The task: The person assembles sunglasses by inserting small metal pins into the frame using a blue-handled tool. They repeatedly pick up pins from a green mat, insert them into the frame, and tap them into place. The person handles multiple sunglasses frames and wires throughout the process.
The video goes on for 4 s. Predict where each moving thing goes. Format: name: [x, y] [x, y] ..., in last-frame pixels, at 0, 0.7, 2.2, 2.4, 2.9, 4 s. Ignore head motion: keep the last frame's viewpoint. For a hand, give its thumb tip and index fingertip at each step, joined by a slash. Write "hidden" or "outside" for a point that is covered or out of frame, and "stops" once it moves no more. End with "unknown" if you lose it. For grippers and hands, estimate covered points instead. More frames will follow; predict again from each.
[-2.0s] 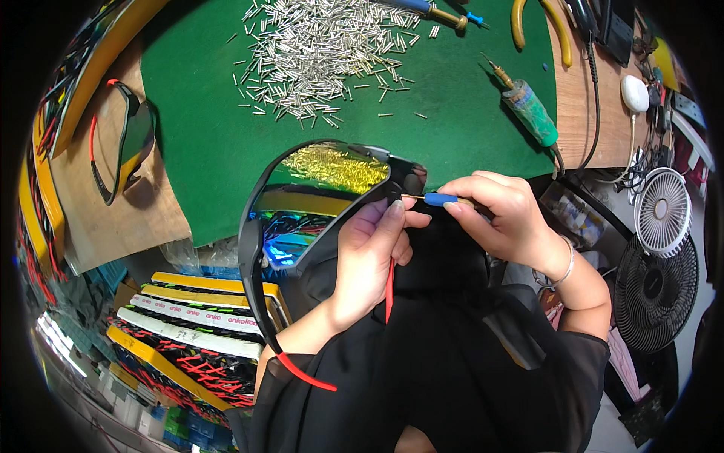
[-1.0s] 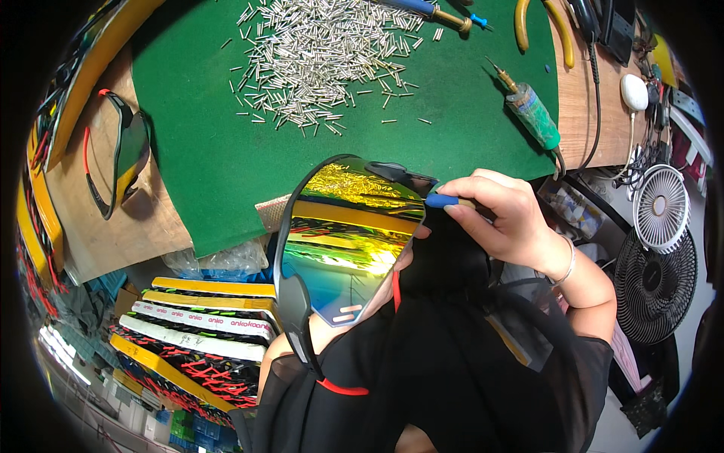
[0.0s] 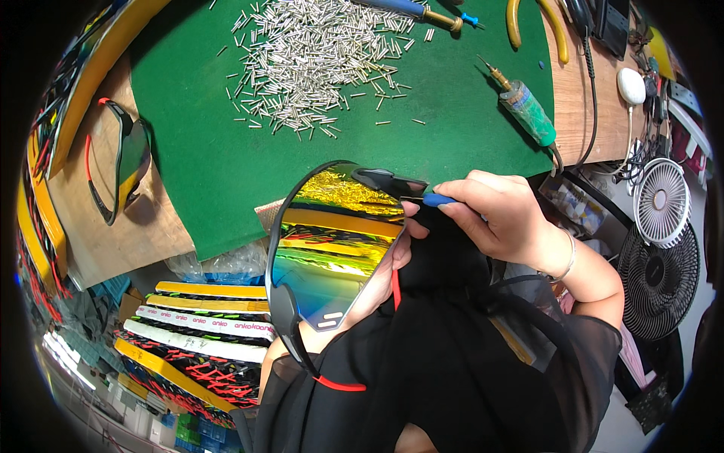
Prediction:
black sunglasses with mirrored lens and red tips: [336, 236] [352, 256] [308, 160] [318, 175] [317, 179] [322, 195]
small brass screwdriver with blue grip: [450, 202] [440, 209] [476, 174] [478, 226] [454, 210] [447, 197]
right hand: [447, 209]/[446, 198] [443, 219]/[443, 204] [468, 198]/[458, 165] [483, 238]/[472, 214] [456, 218]/[449, 200] [439, 209]/[449, 204]

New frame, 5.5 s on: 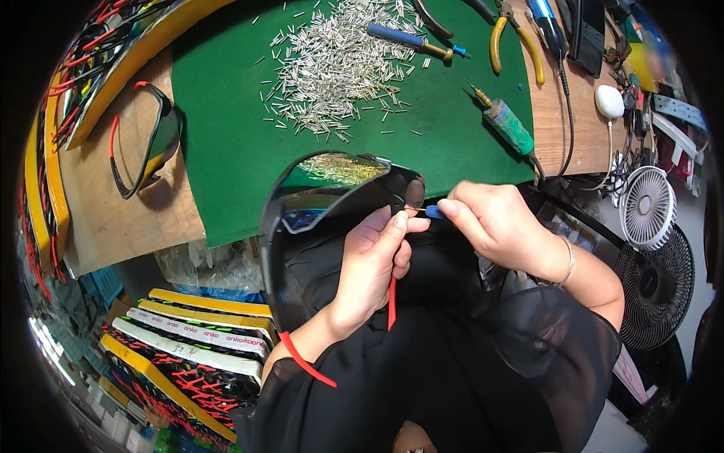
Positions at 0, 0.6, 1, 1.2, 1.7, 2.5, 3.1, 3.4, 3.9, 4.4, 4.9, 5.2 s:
black sunglasses with mirrored lens and red tips: [328, 187] [342, 197] [349, 197] [352, 198] [359, 201] [357, 203] [357, 202] [354, 201] [368, 204] [350, 192] [353, 178] [338, 172]
small brass screwdriver with blue grip: [439, 212] [455, 218] [435, 213] [456, 217] [456, 217] [439, 214] [455, 216] [457, 217] [459, 217] [440, 213] [460, 213] [448, 215]

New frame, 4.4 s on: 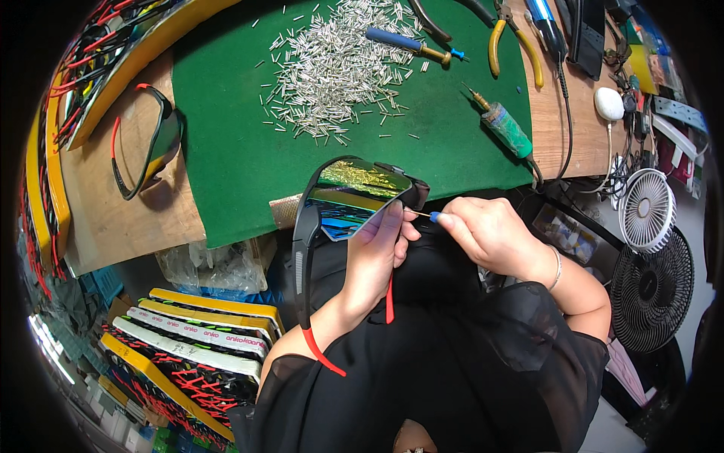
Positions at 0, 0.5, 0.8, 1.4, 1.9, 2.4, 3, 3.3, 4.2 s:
black sunglasses with mirrored lens and red tips: [348, 195] [352, 182] [336, 175] [361, 185] [374, 199] [410, 229] [460, 189] [210, 198] [265, 150]
small brass screwdriver with blue grip: [437, 216] [457, 217] [444, 218] [452, 225] [455, 197] [478, 230] [494, 254] [498, 261] hidden
left hand: [393, 202]/[412, 216] [393, 201]/[411, 217] [390, 203]/[409, 215] [386, 207]/[405, 214] [391, 206]/[408, 208] [397, 214]/[409, 206] [396, 201]/[414, 208] [311, 186]/[337, 194] [357, 182]/[377, 187]
right hand: [440, 236]/[449, 209] [439, 231]/[456, 217] [438, 222]/[445, 212] [436, 235]/[440, 214] [431, 221]/[434, 203] [416, 214]/[413, 206] [482, 171]/[481, 157] [484, 265]/[481, 271] [455, 356]/[452, 362]

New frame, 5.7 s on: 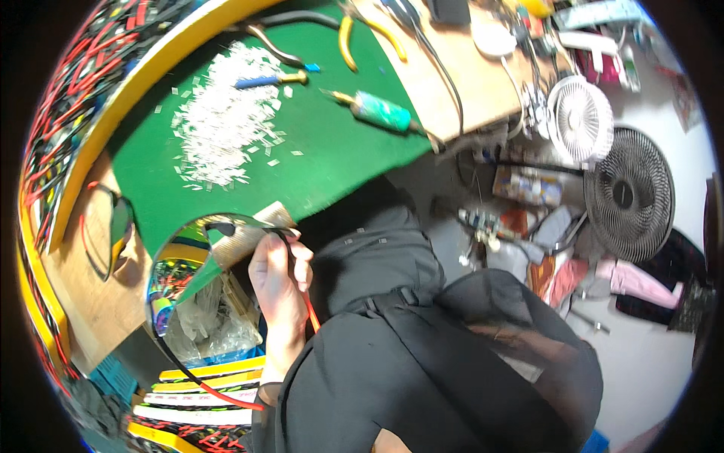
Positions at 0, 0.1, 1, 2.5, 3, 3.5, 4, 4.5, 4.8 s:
black sunglasses with mirrored lens and red tips: [192, 243] [195, 251] [203, 254] [308, 118] [283, 134] [144, 288] [278, 356] [283, 344] [285, 345]
left hand: [271, 234]/[293, 236] [278, 240]/[302, 243] [274, 229]/[302, 234] [335, 168]/[344, 174] [319, 182]/[327, 185] [190, 275]/[209, 280] [323, 358]/[335, 355] [323, 351]/[337, 350] [322, 350]/[335, 347]
right hand: [469, 328]/[469, 334] [465, 328]/[466, 334] [474, 320]/[476, 325] [372, 325]/[371, 321] [380, 333]/[379, 332] [450, 307]/[450, 308] [418, 261]/[416, 253] unknown

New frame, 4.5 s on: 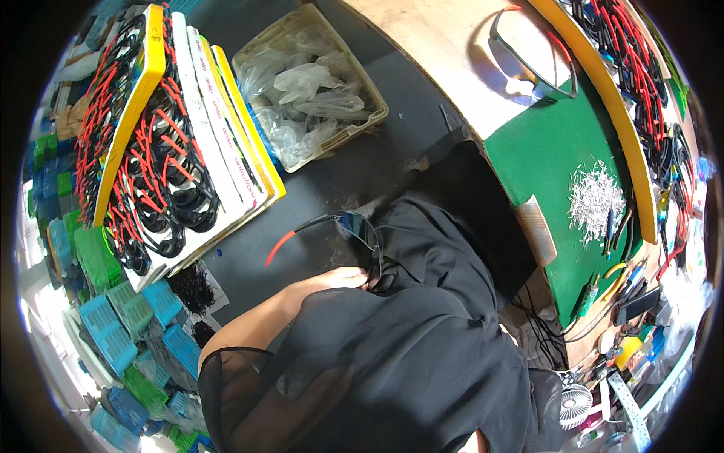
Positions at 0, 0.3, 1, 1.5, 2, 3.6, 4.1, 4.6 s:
black sunglasses with mirrored lens and red tips: [353, 228] [353, 230] [396, 224] [559, 202] [571, 248] [594, 125] [562, 93] [609, 167]
small brass screwdriver with blue grip: hidden hidden hidden [579, 293] hidden [620, 207] [595, 220] [595, 220]
left hand: [367, 278]/[366, 290] [365, 277]/[369, 287] [402, 262]/[391, 267] [548, 218]/[530, 234] [544, 268]/[535, 281] [566, 152]/[564, 175] [577, 188]/[582, 204] [595, 218]/[590, 236]

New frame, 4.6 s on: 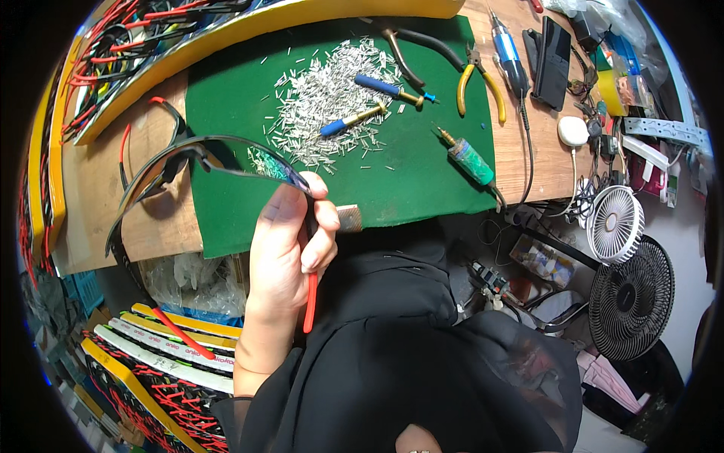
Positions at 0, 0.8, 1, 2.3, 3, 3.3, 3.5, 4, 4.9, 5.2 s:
black sunglasses with mirrored lens and red tips: [204, 161] [282, 189] [285, 175] [320, 209] [316, 206] [324, 213] [328, 211] [329, 209] [329, 205] [326, 213]
green corded electric screwdriver: [469, 160] [469, 160] [469, 160] [432, 183] [432, 176] [458, 250] [432, 245] [428, 246] [408, 236] [406, 234]
left hand: [280, 185]/[313, 189] [355, 213]/[371, 218] [349, 213]/[368, 219] [369, 228]/[386, 241] [368, 226]/[385, 236] [369, 227]/[385, 236] [371, 224]/[386, 237] [371, 224]/[388, 239] [368, 224]/[385, 233] [368, 225]/[385, 233]
right hand: [490, 350]/[488, 347] [469, 316]/[467, 311] [472, 200]/[475, 181] [420, 198]/[403, 167] [421, 193]/[398, 164] [455, 267]/[416, 247] [430, 252]/[399, 235] [423, 252]/[402, 232] [421, 242]/[419, 233] [416, 240]/[417, 233]

